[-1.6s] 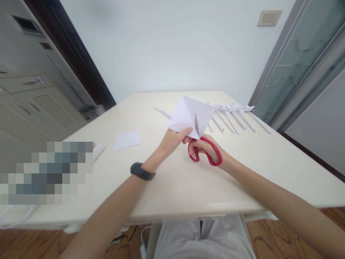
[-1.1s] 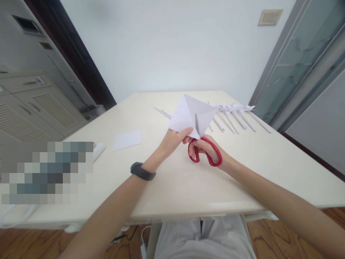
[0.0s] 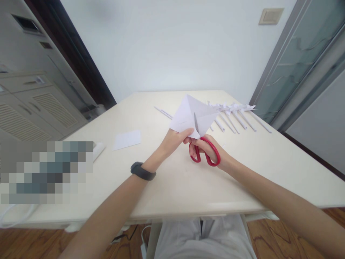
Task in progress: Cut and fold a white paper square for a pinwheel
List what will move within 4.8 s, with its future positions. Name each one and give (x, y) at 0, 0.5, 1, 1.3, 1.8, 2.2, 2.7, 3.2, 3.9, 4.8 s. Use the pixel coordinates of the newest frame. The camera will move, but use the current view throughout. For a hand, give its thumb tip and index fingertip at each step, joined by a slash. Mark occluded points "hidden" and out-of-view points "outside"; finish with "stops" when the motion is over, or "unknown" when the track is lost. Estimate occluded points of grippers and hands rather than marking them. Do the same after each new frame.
right hand: (189, 139)/(186, 145) (194, 142)/(188, 145) (191, 141)/(187, 144) (193, 141)/(189, 144) (193, 142)/(188, 144) (193, 143)/(190, 147) (196, 130)/(188, 145) stops

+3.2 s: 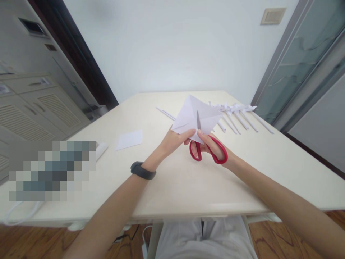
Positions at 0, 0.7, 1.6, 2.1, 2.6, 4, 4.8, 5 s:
creased white paper square: (196, 117) (195, 117) (196, 119) (167, 107) (196, 132) (187, 108) stops
red-handled scissors: (202, 138) (201, 138) (201, 138) (198, 139) (221, 122) (215, 126) (200, 141) (200, 140)
left hand: (197, 129)/(197, 133) (197, 130)/(197, 134) (197, 129)/(196, 133) (168, 106)/(172, 113) (193, 134)/(195, 130) (192, 123)/(193, 129) stops
right hand: (198, 130)/(188, 144) (197, 131)/(188, 144) (198, 132)/(189, 146) (193, 136)/(190, 144) (215, 115)/(210, 123) (208, 122)/(203, 125) (191, 145)/(192, 145) (193, 144)/(192, 145)

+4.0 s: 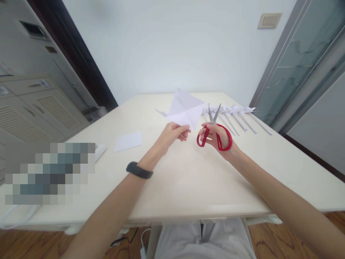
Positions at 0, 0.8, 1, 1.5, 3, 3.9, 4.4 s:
red-handled scissors: (213, 128) (198, 142) (199, 142) (199, 142) (199, 142) stops
right hand: (206, 124)/(201, 126) (190, 146)/(191, 147) (192, 145)/(191, 147) (192, 147)/(191, 147) (188, 139)/(185, 148) (187, 142)/(185, 150) (188, 143)/(185, 150)

